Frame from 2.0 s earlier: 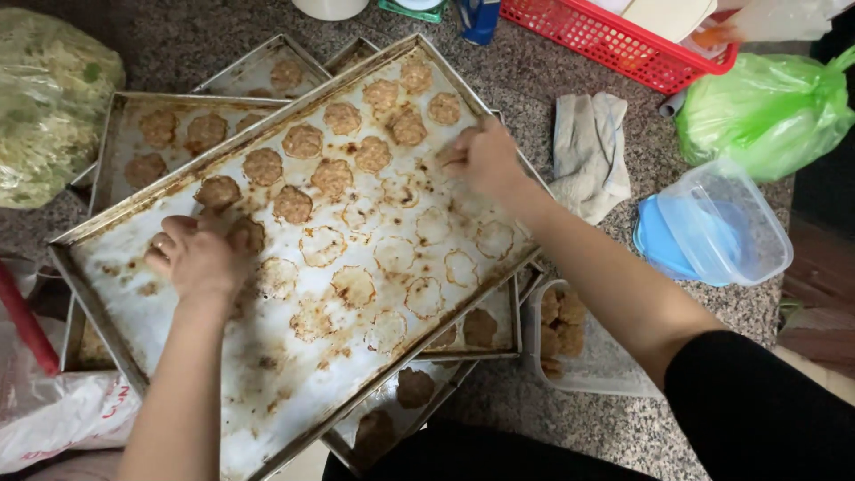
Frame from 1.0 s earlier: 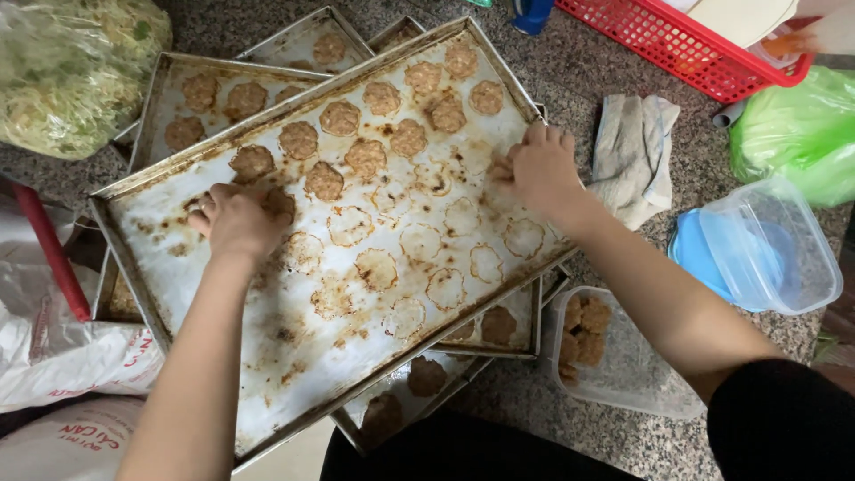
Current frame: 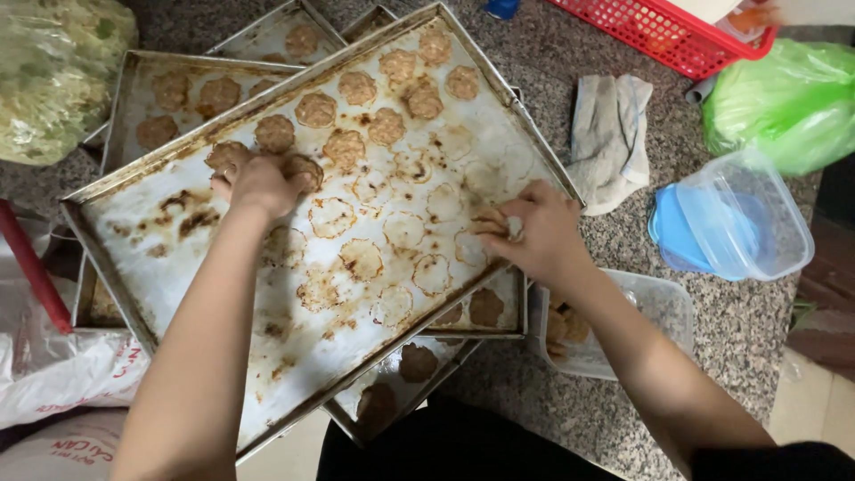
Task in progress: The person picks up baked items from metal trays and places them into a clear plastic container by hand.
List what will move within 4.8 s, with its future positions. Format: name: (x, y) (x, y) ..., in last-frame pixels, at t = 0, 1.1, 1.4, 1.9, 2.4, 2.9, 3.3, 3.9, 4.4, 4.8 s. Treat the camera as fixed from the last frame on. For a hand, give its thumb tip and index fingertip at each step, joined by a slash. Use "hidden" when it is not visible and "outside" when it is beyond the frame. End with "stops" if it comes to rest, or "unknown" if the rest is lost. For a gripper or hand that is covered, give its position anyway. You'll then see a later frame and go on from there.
round baked patty: (294, 171) (553, 318) (552, 334) (555, 335) (561, 335) (563, 335) (566, 336) (595, 325) (561, 298) (572, 302)
round baked patty: (306, 174) (540, 318) (540, 333) (542, 334) (548, 334) (551, 334) (553, 335) (583, 324) (553, 298) (564, 302)
round baked patty: (492, 224) (578, 331) (578, 338) (577, 343) (576, 338) stops
left hand: (309, 182)/(291, 170) (572, 343)/(540, 321) (573, 357)/(533, 333) (578, 360)/(536, 336) (583, 361)/(538, 339) (584, 359)/(542, 340) (585, 356)/(546, 337) (603, 346)/(571, 324) (550, 331)/(531, 306) (542, 340)/(526, 313)
right hand: (484, 238)/(500, 220) (576, 344)/(582, 323) (575, 359)/(591, 334) (582, 356)/(596, 350) (588, 347)/(589, 341) (569, 360)/(586, 378) (573, 367)/(583, 374) (622, 342)/(603, 332) (569, 309)/(574, 296) (575, 308)/(589, 304)

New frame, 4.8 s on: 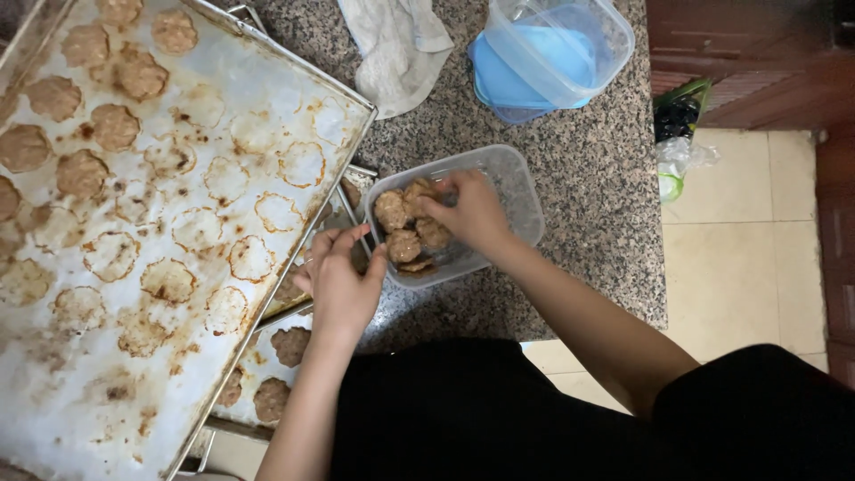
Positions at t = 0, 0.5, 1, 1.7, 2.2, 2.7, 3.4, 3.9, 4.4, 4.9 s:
round baked patty: (81, 174) (81, 174) (81, 174) (88, 147) outside outside (110, 244) (379, 236) (405, 240) (407, 235)
round baked patty: hidden hidden outside outside outside outside (69, 258) (366, 242) (404, 243) (407, 237)
round baked patty: (115, 127) (115, 127) (115, 127) (115, 127) (115, 127) (93, 117) (261, 193) (447, 220) (438, 192) (434, 190)
left hand: (386, 250)/(368, 231) (377, 247)/(361, 227) (123, 193)/(103, 194) (99, 156)/(86, 160) outside outside (123, 259)/(96, 248) (387, 251)/(366, 231) (409, 254)/(386, 238) (412, 249)/(387, 234)
right hand: (421, 203)/(440, 192) (434, 189)/(447, 185) (376, 194)/(380, 179) (195, 205)/(200, 181) (132, 124)/(166, 139) (109, 142)/(118, 101) (281, 192)/(288, 180) (450, 222)/(450, 223) (438, 196)/(445, 190) (438, 205)/(443, 185)

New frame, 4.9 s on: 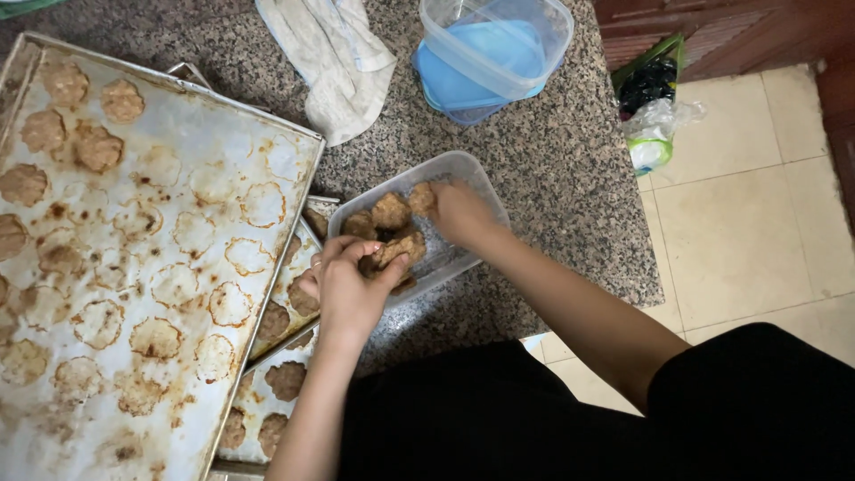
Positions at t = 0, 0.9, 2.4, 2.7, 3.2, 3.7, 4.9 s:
round baked patty: (401, 249) (378, 241) hidden hidden hidden hidden hidden
round baked patty: (397, 251) (375, 244) hidden hidden hidden hidden hidden
round baked patty: hidden hidden outside outside outside (7, 370) (411, 247)
round baked patty: (8, 237) (8, 237) (8, 237) (8, 237) outside (46, 258) (421, 209)
left hand: (407, 261)/(382, 251) (391, 233)/(378, 223) (11, 283)/outside (30, 284)/outside (41, 321)/(22, 318) (64, 365)/(45, 367) (418, 254)/(404, 248)
right hand: (430, 213)/(432, 192) (437, 203)/(447, 212) (119, 292)/(127, 272) (85, 257)/(89, 246) (17, 239)/(12, 211) (64, 268)/(59, 247) (458, 216)/(451, 203)

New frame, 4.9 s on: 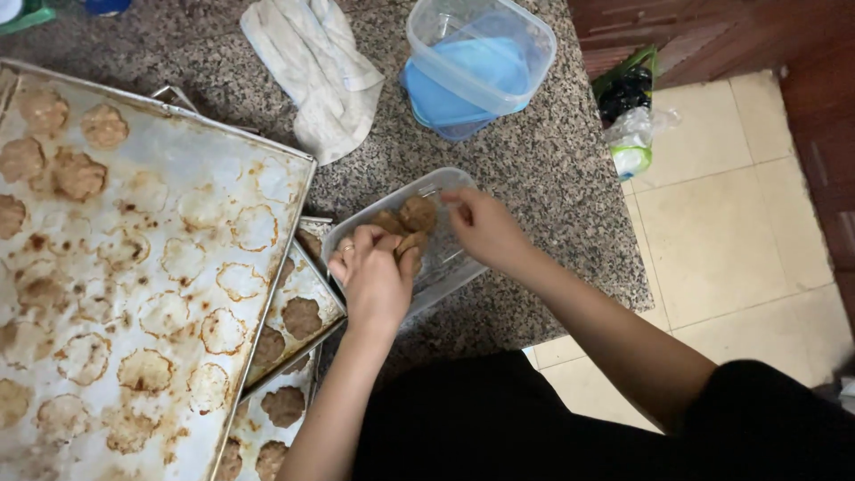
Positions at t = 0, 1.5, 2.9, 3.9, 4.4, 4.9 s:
round baked patty: (412, 246) (436, 243) hidden hidden hidden hidden
round baked patty: (7, 215) (7, 215) outside (8, 136) (14, 154) (82, 218)
round baked patty: (21, 159) (21, 159) (21, 159) (27, 138) (32, 156) (97, 222)
round baked patty: (77, 175) (77, 175) (90, 153) (87, 122) (86, 160) (121, 184)
round baked patty: (103, 127) (103, 127) (103, 127) (93, 118) (93, 162) (128, 186)
left hand: (417, 255)/(402, 249) (370, 289)/(354, 272) (20, 199)/outside (24, 133)/(2, 129) (65, 171)/outside (63, 229)/(66, 224)
right hand: (455, 214)/(446, 204) (448, 258)/(462, 257) (105, 186)/(117, 142) (105, 150)/(106, 99) (120, 181)/(99, 142) (132, 204)/(148, 169)

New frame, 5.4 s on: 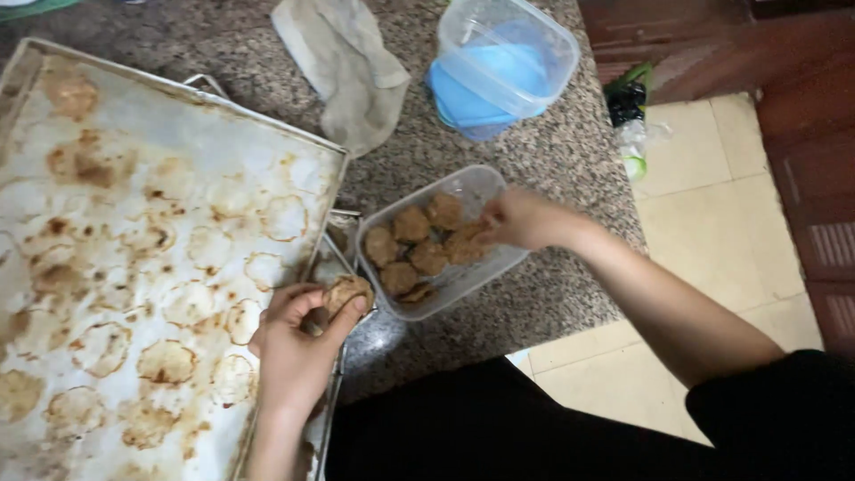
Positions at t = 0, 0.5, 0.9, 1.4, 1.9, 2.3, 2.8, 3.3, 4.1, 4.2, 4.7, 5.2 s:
round baked patty: (347, 295) (404, 303) (402, 311) (415, 309) (420, 309) (425, 304) (473, 240) (464, 235) hidden hidden hidden hidden
round baked patty: (349, 298) (388, 303) (387, 309) (401, 306) (406, 306) (413, 301) (465, 241) (456, 239) hidden hidden hidden hidden
round baked patty: (71, 94) (71, 94) (71, 94) (71, 94) (71, 94) (71, 94) (71, 94) (71, 94) (71, 94) (71, 94) (78, 78) (267, 156)
left hand: (360, 307)/(334, 306) (409, 314)/(374, 310) (405, 319)/(374, 317) (419, 317)/(386, 316) (423, 318)/(391, 312) (430, 312)/(399, 304) (473, 245)/(446, 244) (456, 254)/(439, 245) (140, 397)/(98, 383) (106, 437)/(58, 430) outside (160, 442)/(117, 433)
right hand: (484, 241)/(498, 242) (472, 251)/(482, 245) (473, 267)/(497, 251) (470, 260)/(491, 251) (475, 263)/(478, 236) (486, 246)/(485, 236) (491, 245)/(489, 234) (475, 250)/(481, 230) (204, 168)/(188, 147) (163, 130)/(141, 99) (99, 83)/(98, 48) (301, 147)/(309, 134)

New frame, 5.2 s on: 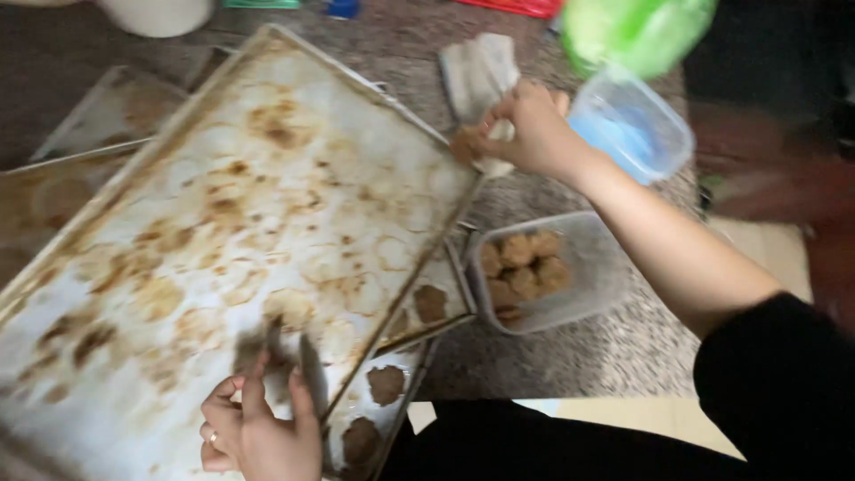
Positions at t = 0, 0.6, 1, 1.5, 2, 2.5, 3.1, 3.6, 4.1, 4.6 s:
round baked patty: (466, 144) (575, 284) (542, 317) hidden hidden hidden hidden hidden hidden hidden
round baked patty: (429, 303) (429, 303) (429, 303) (429, 303) (412, 306) (413, 306) (535, 311) (526, 321) (553, 303) (559, 308)
left hand: (301, 374)/(269, 355) (460, 329)/(431, 299) (410, 391)/(379, 368) outside outside (335, 479)/(284, 463) (435, 422)/(407, 395) (451, 414)/(423, 385) (457, 412)/(430, 385) (527, 342)/(522, 326)
right hand: (479, 146)/(488, 138) (565, 313)/(564, 298) (543, 318)/(543, 306) (441, 334)/(442, 311) (406, 322)/(414, 288) (416, 327)/(417, 291) (546, 328)/(540, 301) (534, 338)/(528, 310) (567, 334)/(570, 316) (561, 318)/(583, 311)

